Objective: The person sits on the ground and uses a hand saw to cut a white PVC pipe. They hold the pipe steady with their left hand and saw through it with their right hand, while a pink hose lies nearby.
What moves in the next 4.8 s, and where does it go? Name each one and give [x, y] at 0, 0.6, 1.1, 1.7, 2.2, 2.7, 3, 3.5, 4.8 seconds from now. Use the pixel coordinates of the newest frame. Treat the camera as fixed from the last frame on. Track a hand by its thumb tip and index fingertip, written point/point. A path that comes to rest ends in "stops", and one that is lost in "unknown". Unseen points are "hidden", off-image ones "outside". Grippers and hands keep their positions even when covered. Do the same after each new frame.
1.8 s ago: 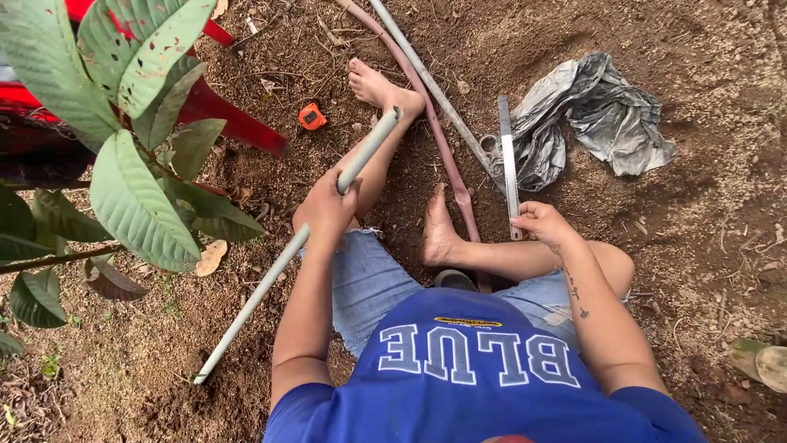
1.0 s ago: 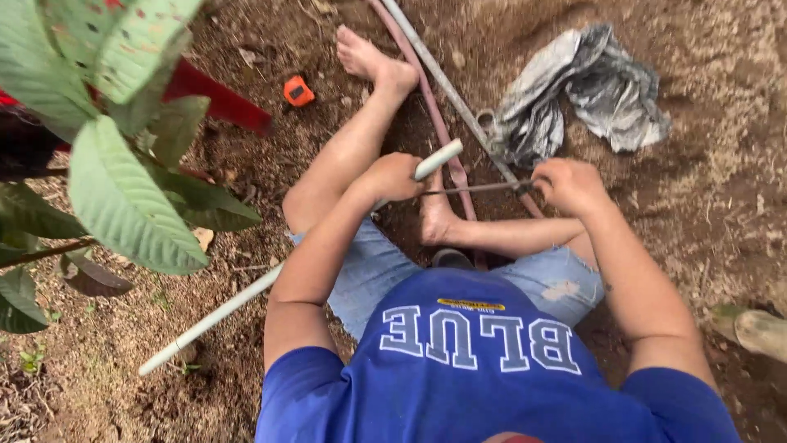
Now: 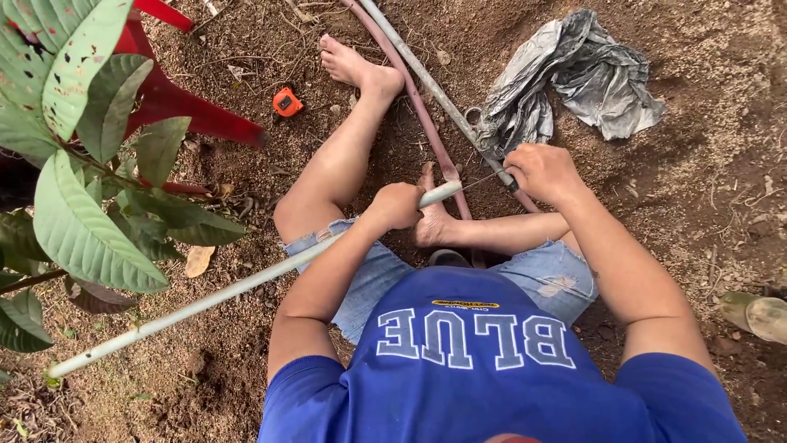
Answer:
long white PVC pipe: [262, 277] [318, 236] [326, 247] [313, 216] [316, 214] [314, 200] [316, 197] [307, 198] [294, 215]
metal hacksaw blade: [475, 183] [426, 114] [490, 128] [525, 134] [466, 153] [447, 154] [438, 148] [434, 152] [459, 149]
left hand: [419, 219]/[415, 204] [400, 176]/[396, 167] [427, 178]/[418, 159] [387, 149]/[376, 137] [419, 139]/[410, 135] [428, 139]/[417, 130] [424, 144]/[407, 132] [378, 145]/[372, 126] [427, 128]/[424, 129]
right hand: [508, 167]/[512, 167] [441, 197]/[439, 184] [420, 185]/[417, 178] [520, 209]/[510, 196] [490, 209]/[483, 193] [484, 220]/[478, 200] [482, 220]/[475, 202] [479, 218]/[470, 203] [487, 215]/[492, 190]

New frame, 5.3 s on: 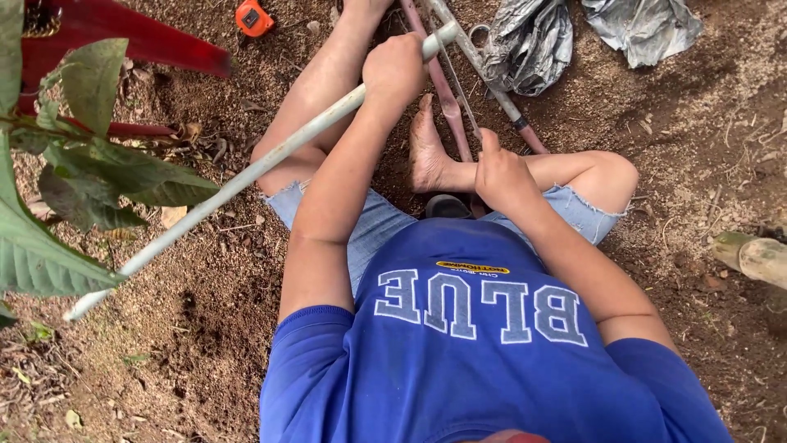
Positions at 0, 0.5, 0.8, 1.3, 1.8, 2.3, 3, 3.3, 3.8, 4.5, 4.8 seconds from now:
long white PVC pipe: [263, 166] [265, 164] [270, 164] [287, 150] [268, 164] [289, 148] [269, 158] [277, 167] [273, 173] [264, 178] [255, 187]
metal hacksaw blade: [454, 76] [451, 56] [449, 55] [449, 46] [447, 56] [452, 50] [444, 46] [450, 41] [449, 31] [448, 38] [442, 56]
left hand: [421, 59]/[413, 60] [422, 72]/[420, 68] [424, 67]/[418, 65] [428, 74]/[424, 71] [424, 66]/[419, 67] [430, 74]/[424, 70] [424, 57]/[417, 58] [433, 75]/[426, 63] [442, 92]/[437, 80] [438, 96]/[434, 84] [427, 88]/[419, 79]
right hand: [483, 156]/[488, 130] [479, 130]/[483, 109] [484, 141]/[487, 119] [478, 129]/[481, 104] [479, 146]/[483, 122] [484, 131]/[482, 111] [476, 133]/[480, 109] [481, 137]/[480, 113] [487, 130]/[481, 110] [485, 139]/[478, 118] [475, 148]/[473, 126]

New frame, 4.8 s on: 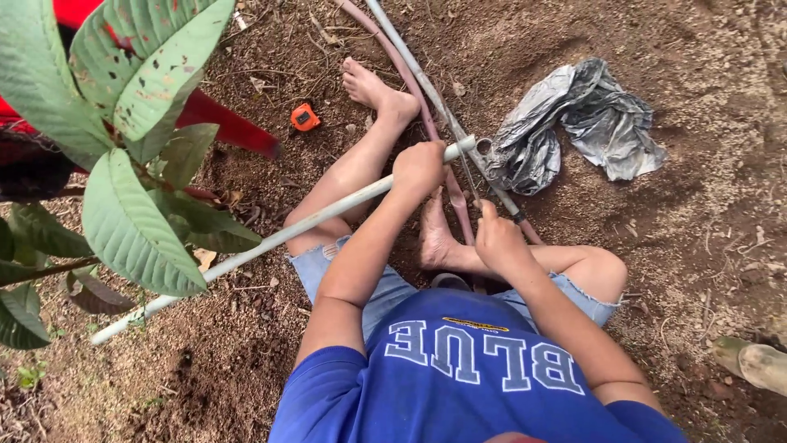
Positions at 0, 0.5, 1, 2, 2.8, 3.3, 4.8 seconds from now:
long white PVC pipe: [285, 235] [286, 233] [278, 234] [316, 209] [287, 228] [290, 227] [282, 226]
metal hacksaw blade: [459, 148] [457, 137] [458, 146] [463, 133] [461, 148] [461, 154] [453, 129]
left hand: [445, 171]/[438, 163] [452, 185]/[446, 176] [446, 179]/[442, 172] [446, 177]/[446, 171] [451, 176]/[443, 170] [449, 167]/[440, 160] [447, 175]/[442, 166]
right hand: [482, 223]/[481, 204] [481, 209]/[479, 192] [479, 219]/[479, 203] [480, 199]/[483, 178] [480, 210]/[480, 195] [484, 220]/[481, 205] [474, 199]/[473, 185]

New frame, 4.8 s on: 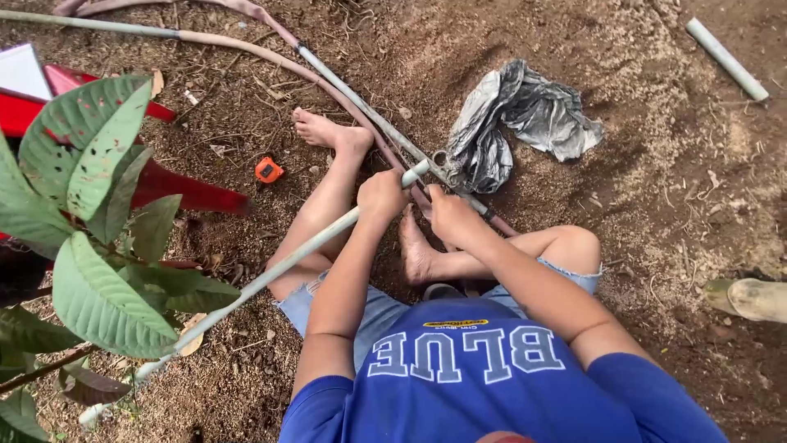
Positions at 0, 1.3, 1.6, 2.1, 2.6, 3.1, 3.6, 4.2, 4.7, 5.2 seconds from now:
long white PVC pipe: [261, 283] [267, 281] [279, 280] [281, 278] [282, 275] [283, 271] [277, 269] [287, 272] [291, 265] [284, 273]
metal hacksaw blade: [397, 151] [411, 168] [417, 159] [408, 152] [408, 148] [404, 143] [401, 149] [411, 163] [405, 150] [405, 159]
right hand: [434, 209]/[431, 197] [447, 227]/[446, 214] [452, 221]/[449, 202] [449, 216]/[441, 200] [443, 206]/[438, 193] [445, 205]/[440, 192] [447, 208]/[439, 193] [452, 225]/[444, 210] [443, 209]/[438, 195] [442, 212]/[434, 201]

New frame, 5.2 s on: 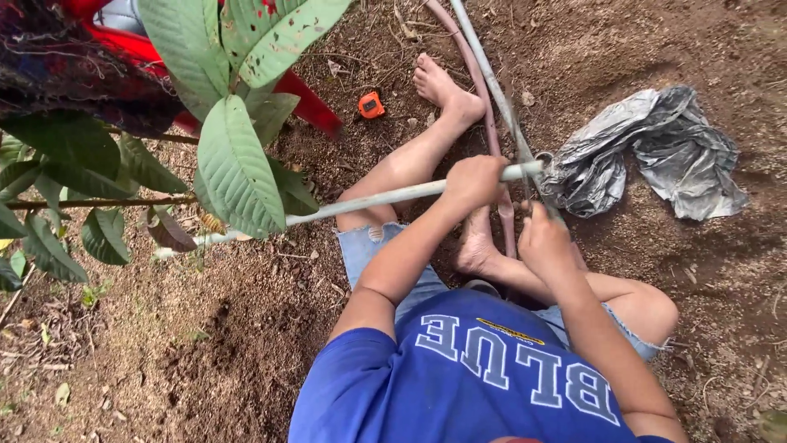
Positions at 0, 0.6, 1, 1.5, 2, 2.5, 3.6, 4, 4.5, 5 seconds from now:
long white PVC pipe: [350, 206] [362, 202] [367, 199] [382, 168] [373, 168] [356, 182] [391, 171] [388, 164] [355, 176] [337, 174]
metal hacksaw blade: [519, 150] [520, 145] [522, 139] [534, 121] [531, 145] [555, 193] [594, 201] [586, 191] [532, 171] [521, 164]
left hand: [499, 191]/[498, 178] [502, 198]/[502, 187] [507, 197]/[507, 187] [423, 169]/[417, 154] [400, 169]/[398, 162] [402, 183]/[402, 174] [412, 176]/[402, 165] [404, 167]/[394, 157] [443, 154]/[434, 142] [438, 153]/[428, 148]
right hand: [530, 218]/[525, 204] [531, 216]/[528, 202] [534, 219]/[537, 199] [536, 199]/[540, 183] [531, 202]/[540, 179] [561, 250]/[569, 231] [576, 275]/[583, 255] [575, 261]/[584, 244] [534, 231]/[537, 214] [526, 225]/[523, 207]

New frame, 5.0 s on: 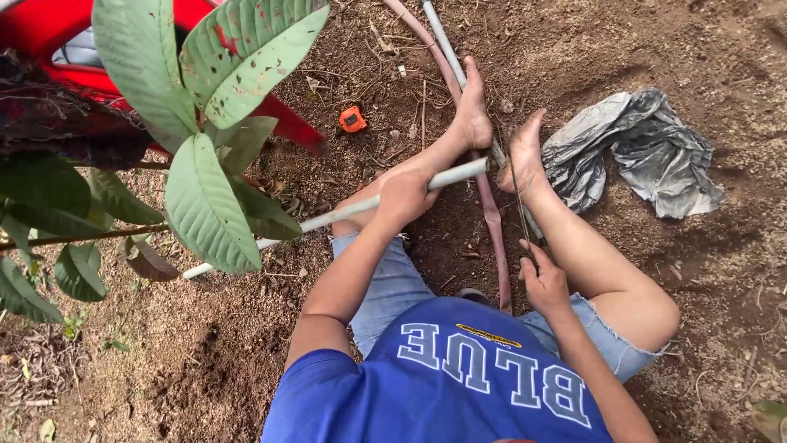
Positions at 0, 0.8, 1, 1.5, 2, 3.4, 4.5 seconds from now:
long white PVC pipe: [337, 215] [327, 212] [327, 211] [326, 217] [325, 218] [362, 200] [353, 212]
metal hacksaw blade: [518, 199] [521, 193] [520, 197] [515, 206] [515, 204] [539, 185] [501, 193]
left hand: [436, 191]/[426, 186] [449, 202]/[433, 191] [450, 202]/[433, 191] [442, 186]/[424, 181] [438, 185]/[422, 180] [465, 164]/[467, 144] [485, 178]/[472, 169]

